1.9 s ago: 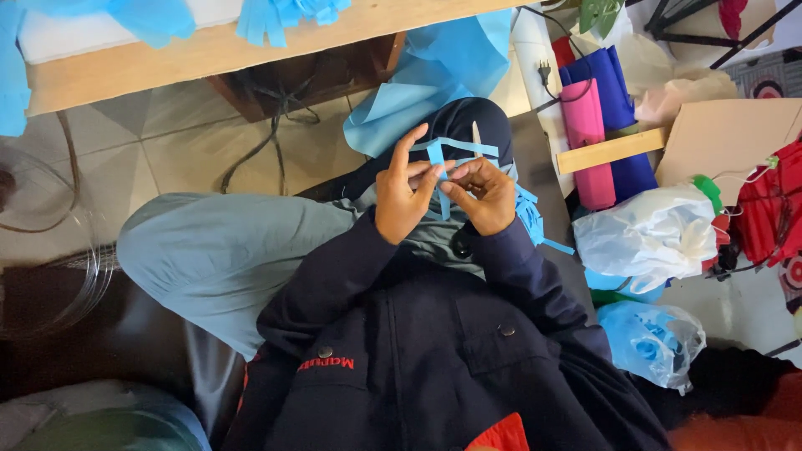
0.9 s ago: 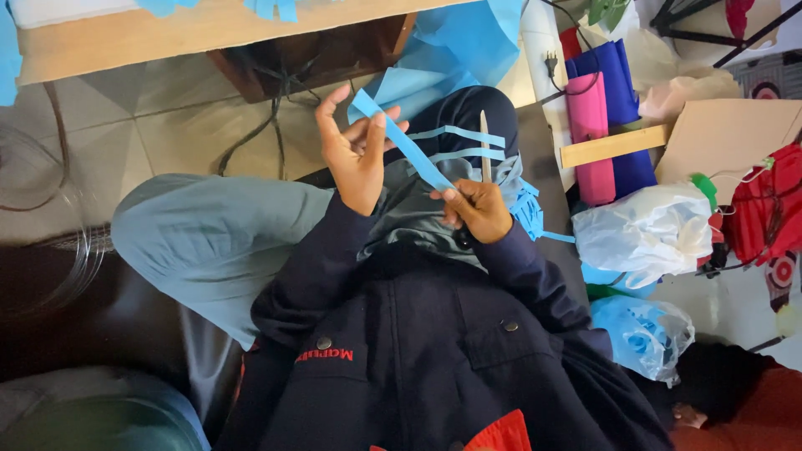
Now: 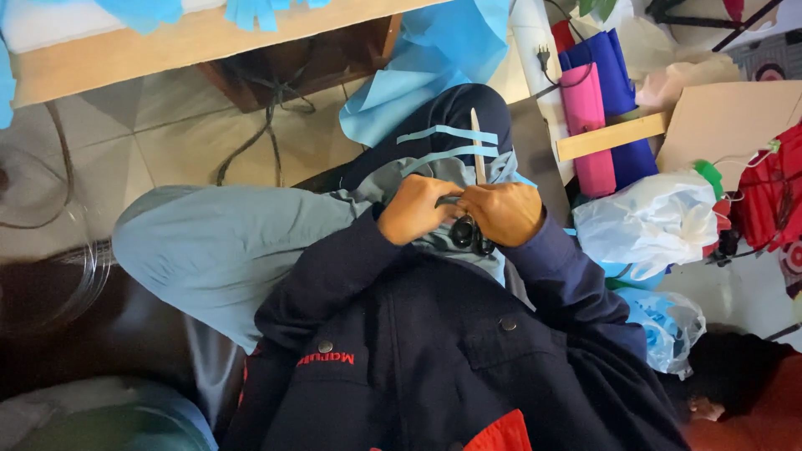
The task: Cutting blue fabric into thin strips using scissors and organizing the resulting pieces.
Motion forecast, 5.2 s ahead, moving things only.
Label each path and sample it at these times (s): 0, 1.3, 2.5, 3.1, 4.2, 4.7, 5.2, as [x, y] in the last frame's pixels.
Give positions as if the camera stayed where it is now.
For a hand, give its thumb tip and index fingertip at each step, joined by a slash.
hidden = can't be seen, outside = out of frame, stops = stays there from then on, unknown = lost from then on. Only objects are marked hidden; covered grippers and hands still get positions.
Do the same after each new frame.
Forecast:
metal scissors with black handles: [480, 178] [551, 241] [556, 238] [468, 230] [449, 212] stops
bunch of long blue fabric strips: [451, 198] [506, 149] [531, 203] [484, 143] [376, 140] [359, 148] [358, 153]
thin blue fabric strip: [446, 153] [446, 153] [446, 153] [446, 153] [446, 153] [402, 154] [401, 169]
left hand: [464, 209]/[463, 194] [509, 158]/[506, 155] [545, 207]/[542, 207] [483, 69]/[494, 68] [373, 107]/[381, 110] [352, 116]/[363, 115] [346, 115]/[359, 114]
right hand: [468, 201]/[475, 202] [518, 289]/[539, 231] [520, 291]/[527, 242] [477, 262]/[465, 237] [433, 124]/[428, 120] [406, 129]/[407, 139] [405, 170]/[409, 156]

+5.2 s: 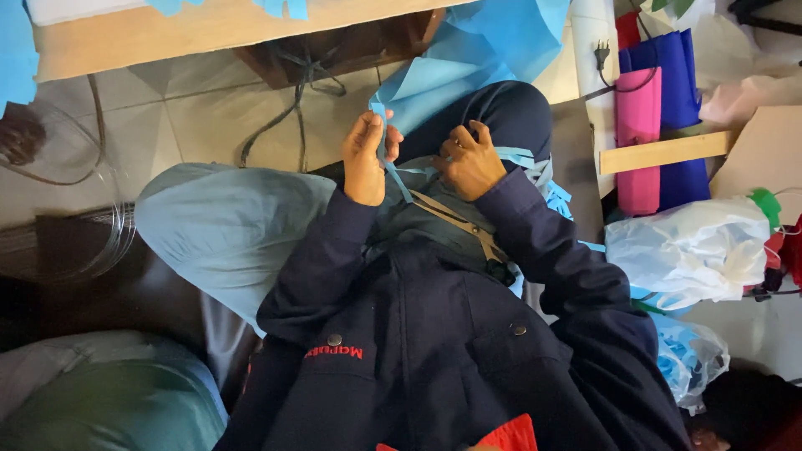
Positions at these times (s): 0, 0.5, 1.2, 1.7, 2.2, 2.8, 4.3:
bunch of long blue fabric strips: [386, 158] [395, 154] [449, 166] [446, 162] [455, 149] [453, 149] [443, 153]
thin blue fabric strip: [511, 153] [489, 149] [471, 141] [470, 143] hidden hidden hidden
thin blue fabric strip: [429, 170] [459, 142] [470, 135] [470, 137] hidden hidden hidden
left hand: [378, 117]/[391, 116] [386, 119]/[398, 114] [450, 138]/[459, 126] [446, 137]/[458, 126] [453, 144]/[461, 129] [451, 146]/[465, 134] [425, 139]/[442, 130]
right hand: [433, 175]/[439, 161] [458, 145]/[456, 146] [479, 142]/[478, 141] [475, 145]/[477, 148] [451, 152]/[454, 152] [448, 154]/[454, 145] [434, 156]/[445, 146]

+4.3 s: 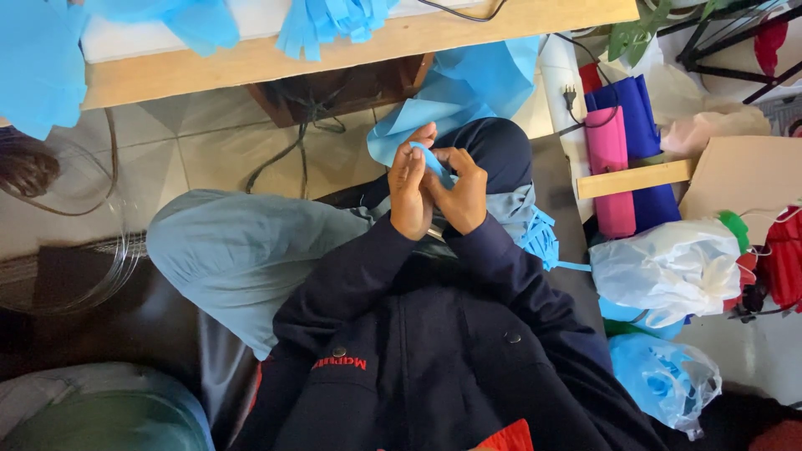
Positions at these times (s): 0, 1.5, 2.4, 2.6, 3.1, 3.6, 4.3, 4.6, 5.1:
bunch of long blue fabric strips: [434, 164] [409, 156] [416, 174] [416, 177] [419, 179] [410, 175] [405, 177] [409, 185] [406, 179]
left hand: [418, 150]/[432, 144] [395, 147]/[407, 138] [380, 144]/[393, 144] [379, 146]/[390, 144] [384, 150]/[398, 149] [378, 149]/[394, 146] stops
right hand: [426, 169]/[435, 160] [420, 172]/[431, 163] [421, 185]/[425, 185] [425, 189]/[429, 189] [422, 195]/[427, 178] [431, 191]/[427, 168] [447, 188]/[433, 161] [432, 217]/[437, 167] [411, 194]/[414, 175]

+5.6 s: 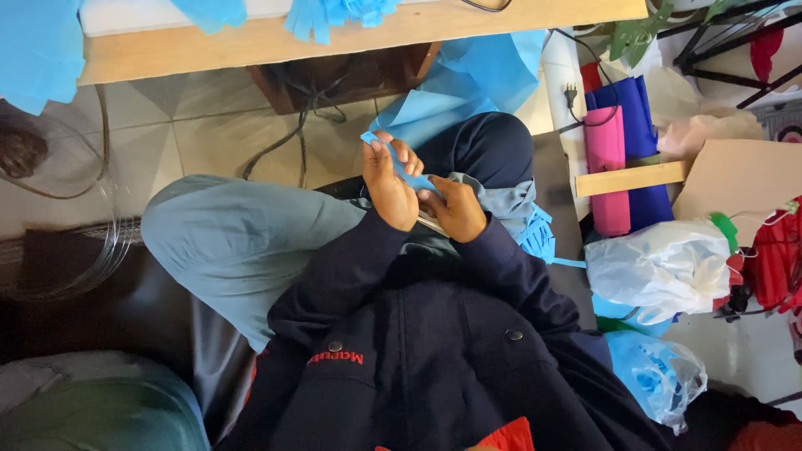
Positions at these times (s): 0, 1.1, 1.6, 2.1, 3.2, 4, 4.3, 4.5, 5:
bunch of long blue fabric strips: [406, 174] [452, 188] [487, 207] [495, 203] [495, 191] stops
left hand: [375, 142]/[390, 141] [474, 193]/[483, 159] [501, 215]/[489, 207] [496, 201]/[479, 221] [514, 204]/[482, 214] [498, 199]/[486, 216] [494, 201]/[487, 216] [490, 203]/[485, 213] [497, 198]/[488, 212]
right hand: [419, 192]/[425, 199] [450, 204]/[456, 207] [481, 217]/[493, 221] [492, 208]/[489, 197] [500, 182]/[498, 186] [507, 181]/[513, 170] [517, 181]/[521, 174] [512, 180]/[520, 175] [517, 173]/[521, 167]

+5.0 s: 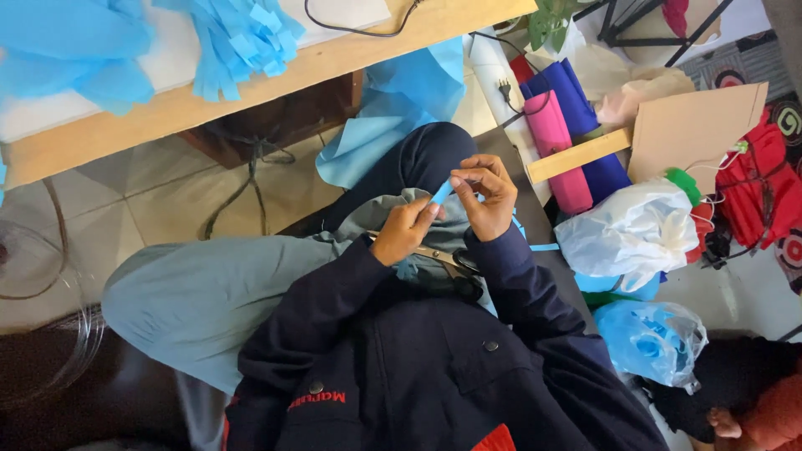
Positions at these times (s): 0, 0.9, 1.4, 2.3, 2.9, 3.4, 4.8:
metal scissors with black handles: [441, 256] [441, 256] [441, 256] [439, 257] [453, 256] [460, 244] [449, 233]
bunch of long blue fabric strips: [439, 198] [441, 198] [441, 197] [414, 190] [389, 214] [414, 207] [429, 211]
left hand: [440, 204]/[436, 219] [436, 207]/[437, 219] [443, 211]/[454, 188] [421, 183]/[427, 183] [396, 189]/[397, 189] [427, 197]/[429, 196] [439, 208]/[438, 210]
right hand: [451, 176]/[453, 170] [437, 199]/[441, 197] [432, 197]/[436, 194] [455, 280]/[452, 261] [477, 286]/[465, 252] [471, 310]/[458, 247] [452, 291]/[450, 242]

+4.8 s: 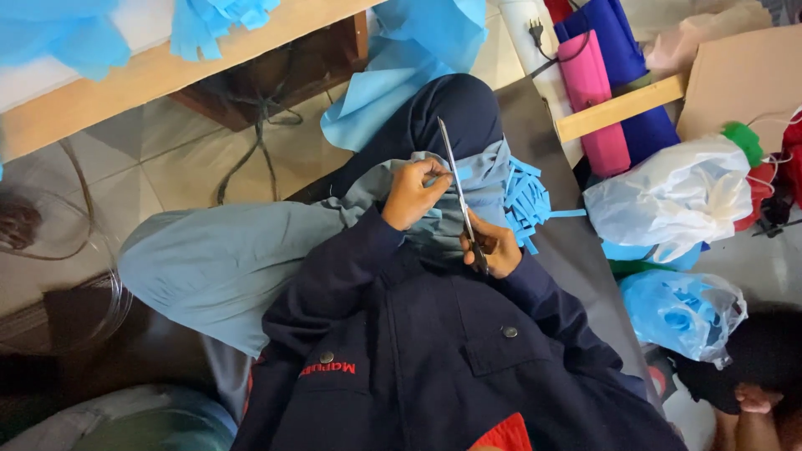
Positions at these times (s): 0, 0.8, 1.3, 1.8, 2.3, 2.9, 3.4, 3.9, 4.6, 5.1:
bunch of long blue fabric strips: [439, 180] [375, 144] [283, 106] outside outside outside outside outside outside outside
left hand: [449, 177]/[449, 179] [380, 146]/[391, 154] [247, 125]/[262, 128] outside outside outside outside outside outside outside
right hand: [462, 266]/[463, 212] [412, 176]/[412, 122] [322, 78]/[313, 69] [301, 24]/[308, 16] outside outside [291, 5]/outside outside outside/[261, 14] [285, 5]/[268, 6]

